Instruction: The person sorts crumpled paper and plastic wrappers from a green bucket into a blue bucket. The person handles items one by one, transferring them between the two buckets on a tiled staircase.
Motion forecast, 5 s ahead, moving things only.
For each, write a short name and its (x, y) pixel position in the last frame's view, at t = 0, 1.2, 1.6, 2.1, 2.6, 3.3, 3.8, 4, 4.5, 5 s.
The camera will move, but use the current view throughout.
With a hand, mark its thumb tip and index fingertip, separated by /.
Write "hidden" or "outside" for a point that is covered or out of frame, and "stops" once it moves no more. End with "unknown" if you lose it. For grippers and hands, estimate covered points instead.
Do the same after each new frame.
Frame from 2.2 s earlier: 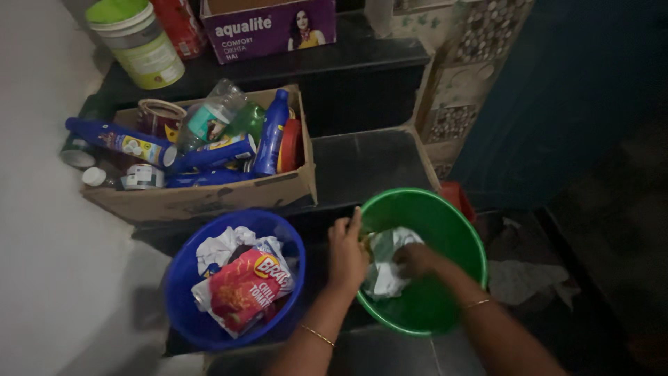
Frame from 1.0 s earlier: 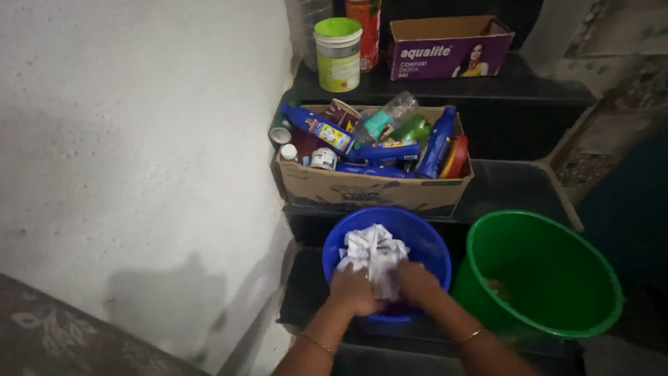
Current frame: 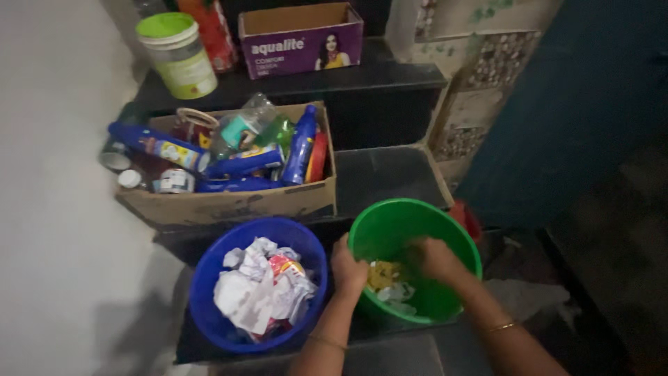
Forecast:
green plastic bucket: (413, 261) (425, 264) (399, 261) stops
small crumpled white paper: (395, 295) (394, 277) (330, 245) (278, 272) (291, 276) stops
left hand: (362, 257)/(349, 232) (367, 257)/(355, 223) (290, 276)/(282, 254) (264, 318)/(251, 293) (278, 316)/(267, 279) (496, 358)/(484, 324) (531, 273)/(524, 248) (525, 247)/(518, 226) (484, 237)/(476, 221) (474, 245)/(466, 228)
right hand: (410, 262)/(407, 247) (407, 284)/(404, 267) (331, 264)/(333, 247) (288, 293)/(288, 284) (338, 296)/(326, 272) (500, 328)/(494, 293) (536, 260)/(531, 234) (536, 235)/(536, 214) (500, 228)/(500, 213) (462, 253)/(454, 257)

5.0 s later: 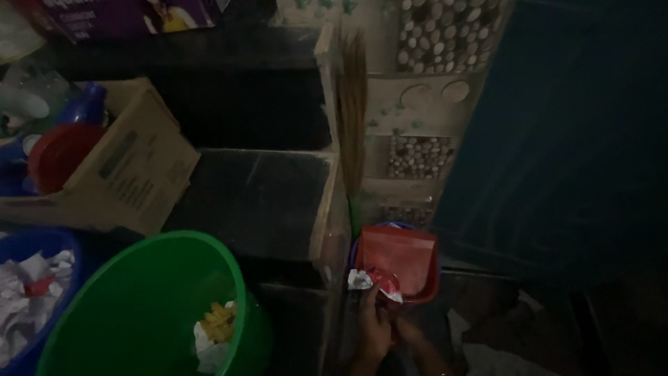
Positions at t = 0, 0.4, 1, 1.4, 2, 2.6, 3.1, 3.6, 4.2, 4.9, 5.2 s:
blue bucket of mixed waste: (360, 249) (360, 249) (360, 249) (360, 249) (360, 249) (360, 249) (360, 249) (360, 249) (402, 263) (431, 302) (459, 349)
red plastic dustpan: (398, 263) (430, 250) (313, 156) (235, 165) (257, 196) stops
red and silver snack wrapper: (376, 283) (394, 262) (216, 193) (101, 189) outside outside stops
left hand: (380, 307)/(377, 279) (399, 310)/(379, 274) (251, 269)/(174, 187) (92, 227)/(59, 197) outside outside (193, 339)/(163, 256) (395, 295)/(388, 263) (393, 302)/(383, 278) (406, 322)/(378, 298) (404, 339)/(384, 308)
right hand: (386, 304)/(377, 306) (420, 308)/(412, 300) (286, 313)/(323, 267) (212, 253)/(217, 248) (19, 267)/(25, 186) outside (287, 255)/(298, 199) (427, 265)/(441, 242) (409, 287)/(439, 277) (462, 325)/(457, 321) (507, 374)/(500, 367)

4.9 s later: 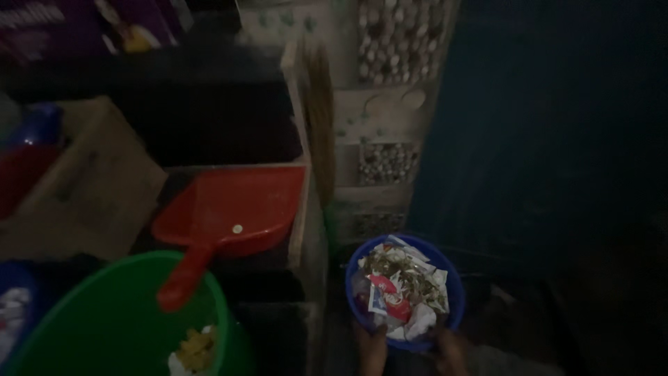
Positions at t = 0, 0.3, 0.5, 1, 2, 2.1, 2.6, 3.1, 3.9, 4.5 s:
green plastic bucket: (125, 324) (125, 324) (125, 324) (125, 324) (125, 324) (125, 324) (125, 324) (162, 363) outside outside
blue bucket of mixed waste: (405, 292) (431, 303) (429, 334) outside outside outside outside stops
left hand: (387, 320)/(359, 301) (384, 332)/(363, 306) outside/(341, 352) outside outside outside outside outside outside outside
right hand: (438, 316)/(433, 313) (479, 352)/(473, 347) outside outside outside outside outside outside outside outside

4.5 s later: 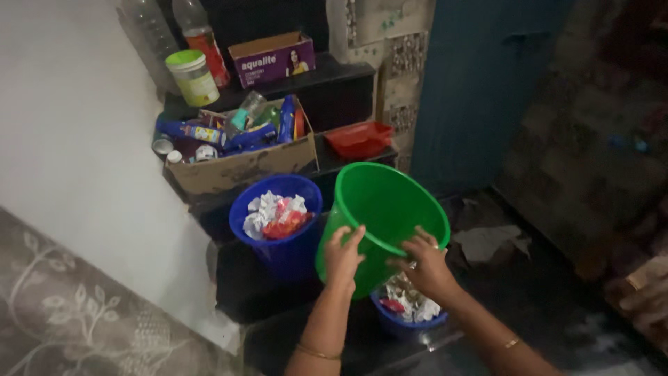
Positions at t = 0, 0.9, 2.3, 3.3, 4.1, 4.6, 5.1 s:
green plastic bucket: (383, 225) (398, 257) (414, 205) (368, 186) stops
blue bucket of mixed waste: (410, 305) (410, 305) (410, 305) (410, 305) (410, 283) stops
white paper with yellow food scraps: (367, 211) (367, 211) (367, 211) (367, 211) (395, 284) (398, 289) (403, 286)
left hand: (361, 229)/(354, 229) (399, 276)/(376, 259) (385, 264)/(373, 253) (359, 231)/(350, 217) (381, 288)/(376, 284) (393, 313)/(371, 296) (395, 326)/(371, 305)
right hand: (393, 260)/(399, 237) (460, 261)/(449, 269) (443, 268)/(444, 263) (376, 214)/(369, 200) (402, 285)/(397, 259) (416, 306)/(411, 294) (418, 302)/(416, 288)

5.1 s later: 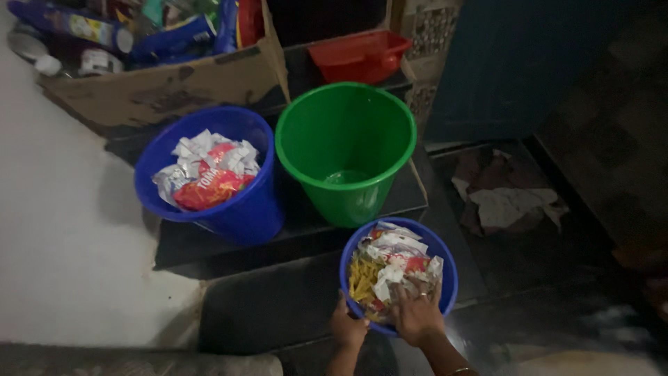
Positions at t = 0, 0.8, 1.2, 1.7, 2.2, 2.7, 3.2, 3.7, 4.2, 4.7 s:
left hand: (367, 319)/(341, 290) (371, 309)/(343, 278) (366, 366)/(330, 332) (370, 360)/(334, 318) (266, 278)/(220, 247) (171, 209)/(142, 170) (192, 206)/(160, 169) (184, 210)/(141, 185) (354, 295)/(322, 280) (372, 304)/(350, 296)
right hand: (395, 309)/(397, 285) (415, 295)/(427, 273) (407, 304)/(434, 275) (388, 298)/(413, 263) (283, 243)/(300, 197) (207, 200)/(209, 156) (213, 196)/(212, 168) (243, 213)/(240, 177) (399, 291)/(402, 261) (437, 294)/(465, 261)

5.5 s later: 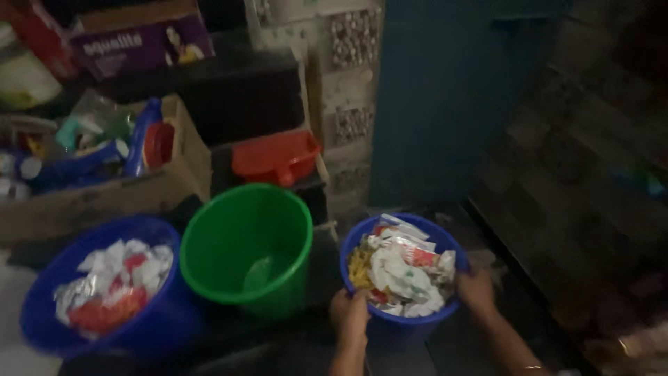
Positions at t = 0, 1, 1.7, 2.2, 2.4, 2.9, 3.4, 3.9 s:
blue bucket of mixed waste: (403, 269) (379, 230) (359, 211) (359, 211) (359, 211) (359, 211) hidden hidden
left hand: (367, 290)/(365, 292) (369, 246)/(363, 250) (382, 199)/(368, 186) (405, 146)/(390, 127) (423, 131)/(405, 104) (368, 100)/(331, 28) unknown
right hand: (459, 273)/(459, 261) (402, 216)/(405, 217) (385, 197)/(392, 186) (409, 134)/(421, 114) (421, 114)/(437, 88) (415, 121)/(434, 31) (361, 222)/(392, 35) outside

